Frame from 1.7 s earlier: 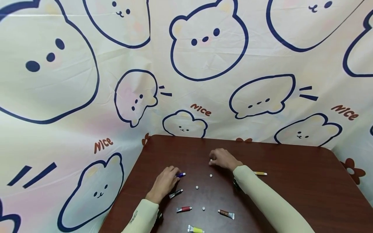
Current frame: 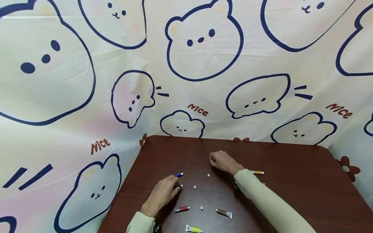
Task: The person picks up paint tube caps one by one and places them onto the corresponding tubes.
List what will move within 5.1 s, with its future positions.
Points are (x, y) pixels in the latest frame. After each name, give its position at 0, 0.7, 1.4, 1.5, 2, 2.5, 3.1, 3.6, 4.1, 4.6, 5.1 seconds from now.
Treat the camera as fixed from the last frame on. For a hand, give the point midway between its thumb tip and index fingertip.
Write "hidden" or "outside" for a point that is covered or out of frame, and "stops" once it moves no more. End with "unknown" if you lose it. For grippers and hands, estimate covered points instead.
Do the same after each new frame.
black paint tube: (179, 187) (185, 183) (191, 180) (192, 180) (194, 179) (197, 181) (202, 185) stops
small white cap: (211, 161) (213, 166) (215, 174) (215, 175) (216, 175) (215, 180) (212, 185) (209, 185) (208, 184) stops
left hand: (176, 188) (182, 182) (189, 181) (189, 180) (192, 180) (194, 181) (200, 185) (201, 186) (201, 185) stops
right hand: (207, 162) (209, 167) (211, 175) (211, 176) (210, 175) (210, 180) (207, 186) (204, 186) (203, 185) stops

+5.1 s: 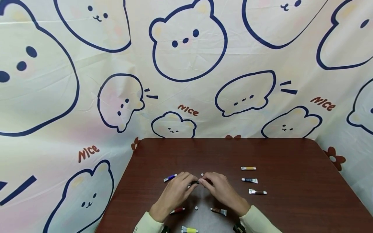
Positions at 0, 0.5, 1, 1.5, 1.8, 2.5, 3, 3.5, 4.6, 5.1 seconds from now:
black paint tube: (193, 183) (194, 183) (194, 183) (194, 183) (194, 183) (194, 183) (195, 183) (197, 183) (188, 184) (178, 189)
small white cap: (199, 181) (201, 182) (199, 182) (201, 182) (199, 182) (200, 183) (202, 182) (203, 182) (192, 183) (183, 188)
left hand: (194, 183) (194, 184) (195, 184) (194, 184) (194, 184) (195, 184) (195, 184) (197, 184) (185, 185) (175, 190)
right hand: (196, 182) (196, 183) (196, 183) (197, 183) (196, 182) (197, 183) (197, 184) (199, 183) (205, 187) (208, 195)

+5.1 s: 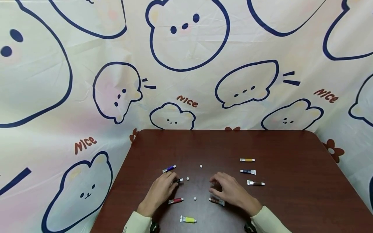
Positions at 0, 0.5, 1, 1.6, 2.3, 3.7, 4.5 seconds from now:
brown paint tube: (217, 201) (217, 201) (215, 200) (218, 198) (222, 194) (222, 189) (222, 185)
small white cap: (188, 179) (188, 179) (188, 179) (188, 179) (188, 179) (190, 177) (195, 178)
left hand: (174, 182) (170, 185) (169, 186) (174, 181) (183, 177) (186, 178) (192, 179)
right hand: (206, 187) (209, 196) (210, 202) (212, 199) (216, 195) (217, 190) (216, 186)

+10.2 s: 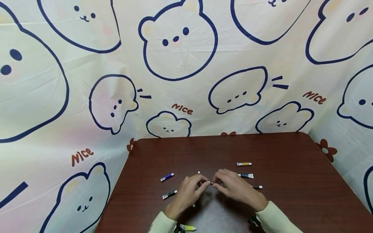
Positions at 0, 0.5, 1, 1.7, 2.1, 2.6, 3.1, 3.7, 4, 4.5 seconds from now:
brown paint tube: (214, 184) (215, 184) (216, 185) (217, 179) (218, 178) (217, 177) (214, 176) (215, 176) (219, 176) (219, 176)
small white cap: (209, 183) (209, 183) (209, 183) (212, 178) (213, 177) (213, 176) (211, 176) (211, 176) (211, 177) hidden
left hand: (206, 183) (206, 183) (206, 184) (200, 188) (193, 192) (188, 201) (186, 219) (186, 228) (186, 229) (184, 225)
right hand: (210, 185) (210, 185) (210, 185) (213, 180) (214, 178) (214, 177) (212, 178) (213, 177) (211, 177) (201, 173)

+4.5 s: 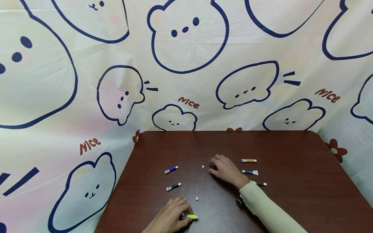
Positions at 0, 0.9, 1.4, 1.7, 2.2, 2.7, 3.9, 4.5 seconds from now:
lemon yellow paint tube: (191, 216) (191, 202) (185, 189) (184, 185) (186, 182) (191, 181) (199, 183) (199, 182)
small white cap: (203, 166) (202, 167) (202, 170) (202, 171) (204, 175) (206, 177) (206, 182) (206, 181)
left hand: (188, 218) (188, 203) (182, 190) (181, 187) (183, 182) (187, 182) (196, 184) (196, 183)
right hand: (205, 168) (197, 168) (198, 169) (198, 171) (199, 176) (201, 178) (201, 184) (199, 182)

